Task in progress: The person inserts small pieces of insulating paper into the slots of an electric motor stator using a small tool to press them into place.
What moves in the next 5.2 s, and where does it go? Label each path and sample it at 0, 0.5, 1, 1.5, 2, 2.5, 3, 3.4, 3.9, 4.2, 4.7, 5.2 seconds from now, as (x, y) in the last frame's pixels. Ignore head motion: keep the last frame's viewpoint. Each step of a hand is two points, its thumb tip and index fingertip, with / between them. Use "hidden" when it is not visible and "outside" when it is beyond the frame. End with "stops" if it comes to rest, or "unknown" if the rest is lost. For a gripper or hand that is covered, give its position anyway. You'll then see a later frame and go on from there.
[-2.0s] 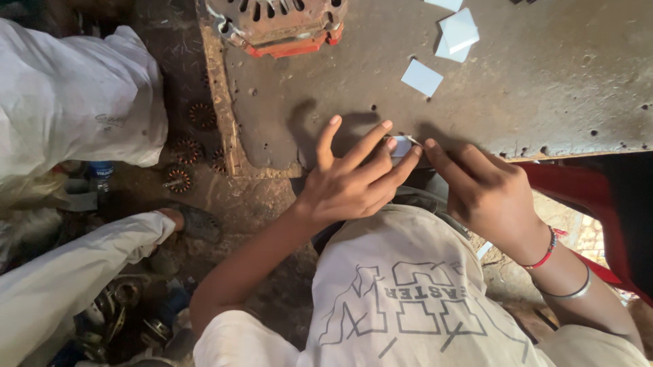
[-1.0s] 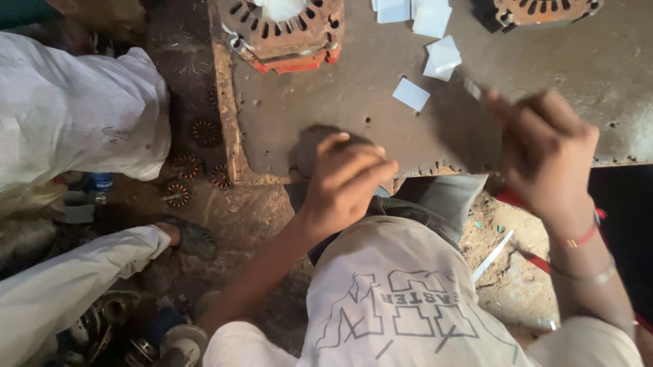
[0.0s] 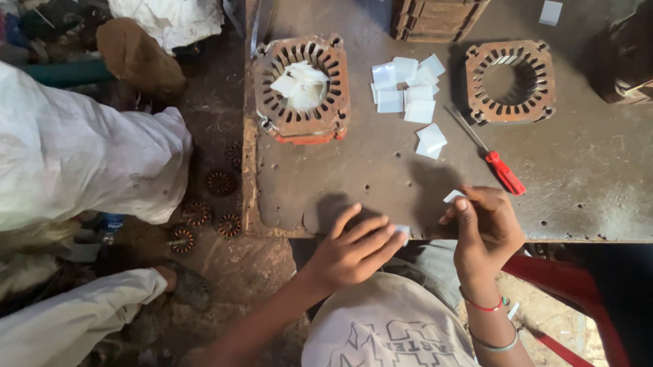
rusty slotted motor stator: (509, 82) (509, 82) (509, 82) (509, 82) (509, 82) (509, 82) (509, 82) (509, 82) (509, 82) (509, 82) (498, 88) (489, 94)
white insulating paper piece: (454, 196) (427, 205) (428, 204) (424, 208) (423, 215) (416, 223) (416, 214) (454, 188) (425, 200) (309, 85) (319, 76) hidden
white insulating paper piece: (402, 231) (408, 181) stops
white insulating paper piece: hidden hidden hidden hidden hidden hidden hidden (391, 154) (458, 174) stops
left hand: (392, 250)/(402, 230) (411, 207)/(422, 192) (411, 211)/(417, 197) (404, 213)/(410, 199) (403, 221)/(410, 207) (399, 227)/(403, 214) (400, 223)/(404, 209) (381, 168)/(379, 153) (409, 203)/(414, 191) (303, 96)/(299, 93) (312, 75)/(310, 76) (272, 72)/(276, 52)
right hand: (461, 201)/(464, 193) (428, 211)/(436, 200) (428, 209)/(432, 201) (420, 211)/(426, 204) (421, 219)/(421, 212) (426, 225)/(416, 214) (415, 221)/(415, 217) (455, 191)/(458, 183) (422, 203)/(439, 189) (496, 184)/(508, 177) (523, 126)/(519, 99) (482, 128)/(495, 99)

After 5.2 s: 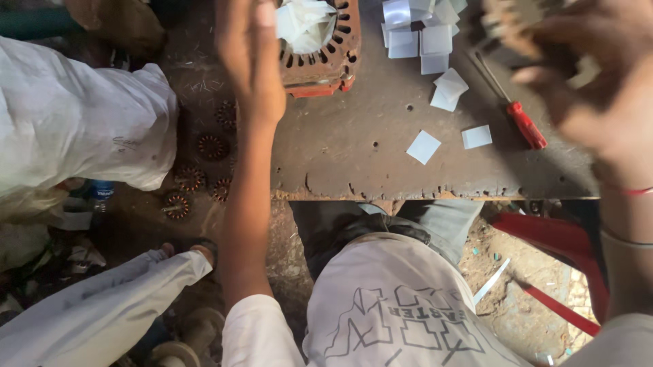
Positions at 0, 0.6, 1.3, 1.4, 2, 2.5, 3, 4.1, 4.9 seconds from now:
red-handled screwdriver: (514, 107) (519, 112) (524, 118) (518, 107) (467, 183) (453, 184) (450, 173) (455, 171) (449, 182)
rusty slotted motor stator: (541, 29) (320, 26) (307, 39) stops
white insulating paper piece: (423, 147) (423, 147) (423, 147) (445, 142) (416, 161) (417, 160) hidden (412, 177) (419, 163)
left hand: (264, 12)/outside (254, 36)/outside (426, 184)/(432, 162) (435, 182)/(438, 155) (402, 195)/(416, 182) (406, 191)/(416, 178) (409, 187)/(412, 177) (398, 197)/(422, 185) (400, 194)/(411, 179)
right hand: (518, 78)/(538, 40) (346, 77)/(331, 44) (505, 106)/(522, 88) (505, 105)/(517, 96) (487, 204)/(458, 170) (480, 207)/(445, 174) (476, 201)/(444, 163) (478, 191)/(449, 159) (473, 207)/(439, 172)

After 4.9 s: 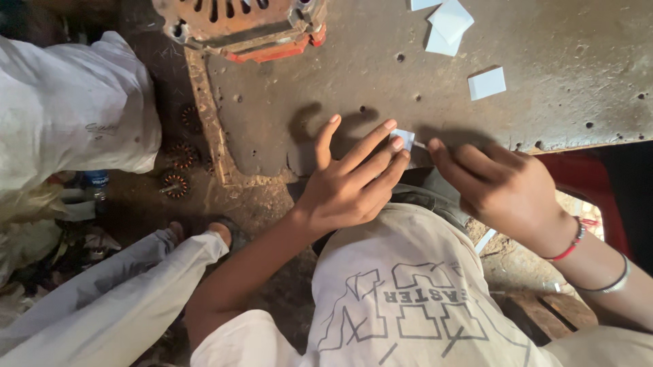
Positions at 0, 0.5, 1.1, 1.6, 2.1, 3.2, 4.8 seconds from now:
red-handled screwdriver: (444, 153) (445, 160) (515, 137) (504, 168) (427, 157) (444, 157) (491, 145)
white insulating paper piece: (487, 84) (487, 84) (487, 84) (392, 178) (387, 139) (382, 143) hidden
left hand: (390, 171)/(401, 153) (396, 172)/(405, 153) (352, 54)/(350, 14) (384, 179)/(391, 162) (382, 176)/(393, 150) (377, 161)/(389, 145) outside
right hand: (473, 176)/(432, 142) (489, 170)/(445, 156) (519, 143)/(516, 119) (502, 164)/(502, 150) (456, 177)/(417, 145) (473, 175)/(437, 149) (496, 140)/(486, 123)

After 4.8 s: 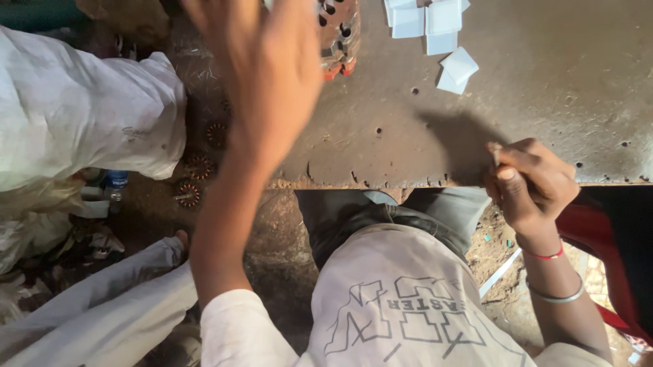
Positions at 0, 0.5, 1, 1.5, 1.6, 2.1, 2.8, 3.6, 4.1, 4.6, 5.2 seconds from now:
red-handled screwdriver: (498, 168) (521, 166) (508, 164) (450, 172) (449, 174) (450, 169) (452, 218) (443, 171) (452, 180) (488, 175) (488, 178)
white insulating paper piece: hidden (427, 72) (407, 183) (415, 157) (417, 158) (414, 156) (406, 159) (406, 160) hidden hidden hidden
white insulating paper piece: (452, 81) (414, 64) (424, 87) (424, 87) (424, 87) (424, 87) (424, 87) (424, 87) (424, 87) (424, 87) (407, 182)
left hand: (329, 23)/outside (421, 126)/(434, 80) (400, 189)/(418, 174) (414, 189)/(420, 169) (410, 183)/(420, 167) (407, 189)/(415, 164) (398, 170)/(409, 162) (397, 182)/(404, 174) (404, 189)/(406, 167) unknown
right hand: (503, 164)/(494, 149) (528, 168)/(519, 147) (517, 162)/(507, 148) (472, 191)/(443, 162) (473, 197)/(439, 161) (472, 202)/(441, 159) (473, 221)/(439, 204) (465, 200)/(435, 161) (482, 198)/(447, 178) (490, 169)/(486, 155) (489, 171)/(488, 159)

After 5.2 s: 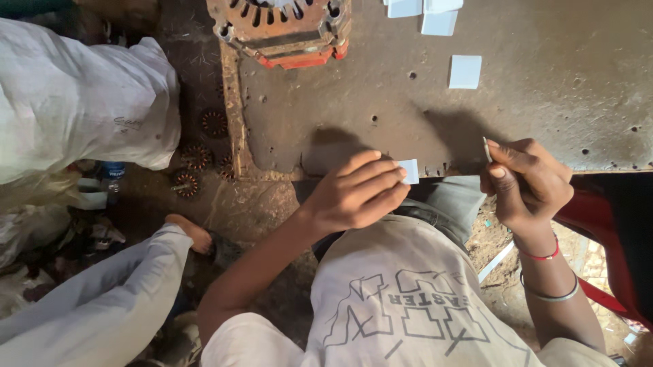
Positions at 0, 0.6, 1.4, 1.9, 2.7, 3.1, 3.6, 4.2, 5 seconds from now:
red-handled screwdriver: (491, 166) (446, 162) (447, 153) (425, 219) (435, 155) (438, 177) (502, 161) (509, 160) (447, 158)
white insulating paper piece: (407, 171) (417, 147) (409, 148) (404, 148) (395, 147) hidden hidden hidden hidden
white insulating paper piece: (465, 71) (465, 71) (465, 71) (465, 71) (465, 71) (465, 71) (465, 71) (429, 140) (415, 143)
left hand: (409, 187)/(409, 180) (403, 174)/(415, 157) (412, 179)/(415, 138) (391, 169)/(402, 155) (386, 176)/(398, 154) (397, 179)/(401, 149) unknown
right hand: (492, 159)/(490, 146) (475, 184)/(437, 149) (471, 187)/(437, 146) (449, 223)/(416, 205) (459, 188)/(426, 148) (482, 190)/(437, 172) (504, 155)/(503, 139) (511, 160)/(512, 140) (476, 188)/(440, 149)

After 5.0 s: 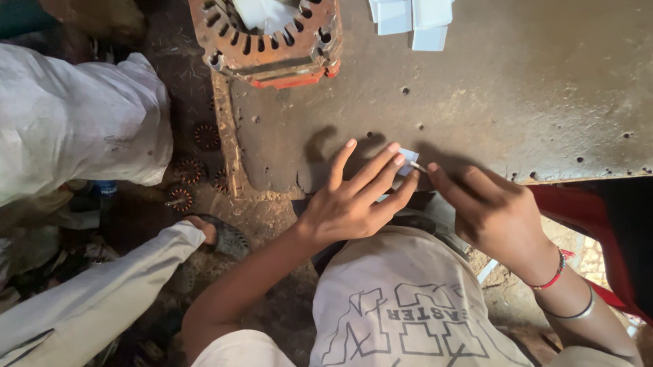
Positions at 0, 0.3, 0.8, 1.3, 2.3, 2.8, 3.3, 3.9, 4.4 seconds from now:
red-handled screwdriver: (439, 176) (441, 179) (436, 187) (453, 179) (440, 182) (431, 194) (485, 175) (479, 181) (434, 178)
white insulating paper piece: (406, 161) (403, 160) (396, 161) (385, 158) (397, 167) (398, 168) hidden hidden hidden
white insulating paper piece: (428, 38) (428, 38) (428, 38) (428, 38) (428, 38) (428, 38) (428, 38) (405, 134) (395, 162)
left hand: (396, 191)/(404, 175) (394, 190)/(401, 172) (398, 189)/(410, 159) (378, 179)/(390, 167) (393, 193)/(403, 176) (398, 198)/(398, 163) outside (411, 176)/(405, 135) (385, 200)/(395, 174)
right hand: (469, 205)/(431, 168) (469, 202)/(433, 169) (463, 202)/(428, 181) (481, 196)/(449, 170) (468, 205)/(431, 174) (475, 214)/(430, 190) (486, 172)/(481, 158) (479, 175)/(474, 163) (457, 202)/(424, 167)

